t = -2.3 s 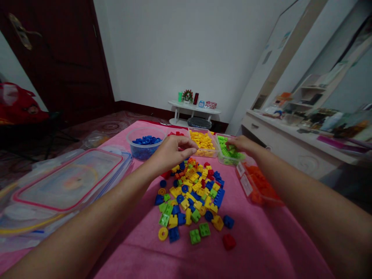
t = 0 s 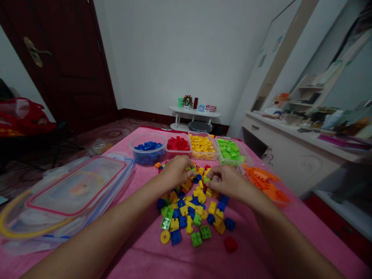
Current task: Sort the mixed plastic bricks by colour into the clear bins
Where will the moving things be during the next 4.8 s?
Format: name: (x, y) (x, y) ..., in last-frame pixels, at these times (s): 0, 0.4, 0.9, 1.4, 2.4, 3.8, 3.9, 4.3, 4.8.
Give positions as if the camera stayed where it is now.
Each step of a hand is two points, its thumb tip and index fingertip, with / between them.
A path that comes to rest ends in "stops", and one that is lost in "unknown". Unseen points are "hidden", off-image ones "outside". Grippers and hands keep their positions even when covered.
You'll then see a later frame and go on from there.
second handful of green bricks: (208, 181) (205, 170) (225, 168) hidden hidden hidden hidden hidden hidden
handful of blue bricks: hidden hidden hidden hidden hidden (170, 148) (160, 136) hidden hidden
left hand: (195, 174)/(194, 172) (206, 164)/(211, 166) (199, 159)/(202, 159) (187, 155)/(190, 154) (180, 171)/(187, 168) (177, 137)/(181, 140) (164, 124)/(169, 129) (185, 148)/(185, 147) (186, 162)/(188, 162)
right hand: (209, 185)/(209, 184) (209, 164)/(206, 164) (224, 154)/(220, 155) (233, 129)/(229, 136) (216, 179)/(218, 178) (203, 158)/(200, 158) (203, 158)/(200, 158) (214, 152)/(211, 153) (200, 163)/(193, 161)

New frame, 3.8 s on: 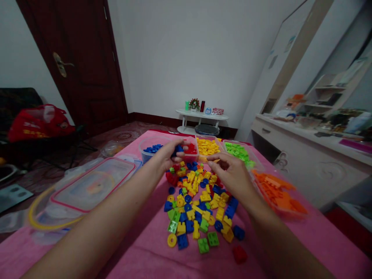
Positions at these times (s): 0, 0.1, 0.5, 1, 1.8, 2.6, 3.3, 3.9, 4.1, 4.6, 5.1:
handful of blue bricks: (178, 150) (168, 139) hidden hidden hidden hidden hidden hidden hidden hidden hidden
third handful of green bricks: hidden hidden hidden hidden hidden (202, 171) (202, 175) (245, 151) hidden hidden hidden
left hand: (185, 140)/(189, 143) (173, 127)/(177, 132) (193, 151)/(193, 150) (194, 165)/(195, 165) (174, 171)/(175, 168) (182, 166)/(181, 166) (212, 158)/(217, 162) (190, 159)/(194, 157) (187, 168)/(192, 164) (185, 174)/(187, 173) (184, 179)/(182, 172)
right hand: (210, 162)/(207, 161) (211, 162)/(207, 161) (222, 156)/(219, 157) (207, 166)/(200, 164) (186, 186)/(182, 186) (204, 163)/(201, 162) (202, 165)/(200, 167) (245, 136)/(239, 139) (229, 143)/(228, 144) (217, 193)/(212, 192) unknown

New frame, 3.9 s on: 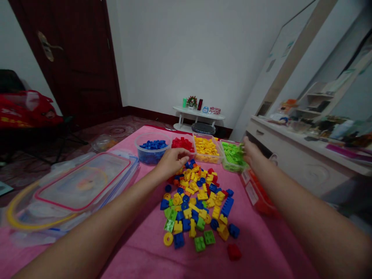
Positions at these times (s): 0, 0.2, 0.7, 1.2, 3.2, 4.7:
left hand: (188, 158)/(192, 155) (185, 166)/(190, 162) (182, 172)/(184, 171) (181, 178)/(178, 170) unknown
right hand: (243, 137)/(237, 139) (227, 143)/(226, 143) (215, 192)/(209, 191) unknown

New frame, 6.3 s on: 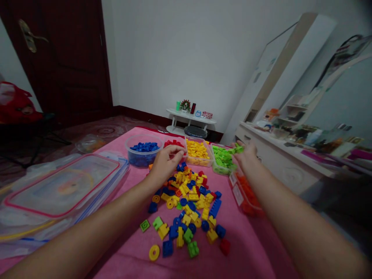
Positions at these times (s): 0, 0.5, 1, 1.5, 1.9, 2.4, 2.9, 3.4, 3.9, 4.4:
fifth handful of green bricks: (158, 223) (158, 223) (158, 223) (158, 213) (143, 227) (210, 176) (197, 175) (188, 175) (214, 171) hidden
left hand: (183, 153)/(187, 153) (177, 193)/(180, 190) (154, 207)/(162, 202) (169, 172)/(171, 171) (175, 168)/(175, 168) (178, 205)/(181, 205) (177, 204)/(176, 201) (183, 174)/(185, 172) (191, 174)/(198, 172) (199, 196)/(202, 185)

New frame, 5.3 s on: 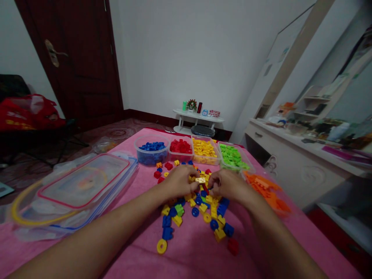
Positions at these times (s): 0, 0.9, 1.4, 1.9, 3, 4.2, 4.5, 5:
handful of yellow bricks: (202, 180) (207, 183) (210, 185) (205, 165) (200, 175) hidden hidden hidden
left hand: (197, 184)/(199, 181) (190, 175)/(190, 173) (184, 186)/(188, 180) (182, 189)/(186, 182) (202, 166)/(206, 161) (181, 141)/(185, 145) (183, 151)/(185, 154) (158, 183)/(161, 180)
right hand: (214, 192)/(210, 188) (210, 178)/(204, 173) (210, 188)/(208, 185) (205, 165)/(206, 165) (202, 163)/(193, 167) (206, 129)/(206, 136) (202, 164)/(200, 163) (207, 176)/(205, 176)

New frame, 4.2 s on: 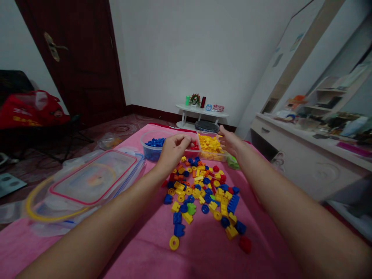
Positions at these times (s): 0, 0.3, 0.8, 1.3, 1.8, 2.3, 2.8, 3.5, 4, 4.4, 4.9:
first handful of red bricks: hidden hidden (163, 182) (171, 174) (172, 174) (201, 169) (191, 150) hidden hidden hidden hidden
second handful of red bricks: hidden hidden hidden hidden hidden hidden hidden hidden (219, 159) (194, 163) (194, 170)
left hand: (192, 137)/(195, 142) (192, 148)/(194, 150) (167, 179)/(170, 176) (163, 170)/(167, 170) (166, 172)/(168, 173) (202, 154)/(209, 164) (194, 146)/(195, 147) (197, 152)/(198, 153) (172, 178)/(177, 176) (194, 162)/(198, 158) (192, 155)/(200, 161)
right hand: (216, 125)/(215, 132) (211, 161)/(209, 160) (216, 173)/(213, 173) (217, 185)/(217, 185) (218, 181)/(219, 180) (216, 161)/(215, 162) (230, 144)/(227, 144) (216, 171)/(213, 170) (224, 163)/(218, 156) (218, 170)/(214, 167) (203, 164)/(198, 159)

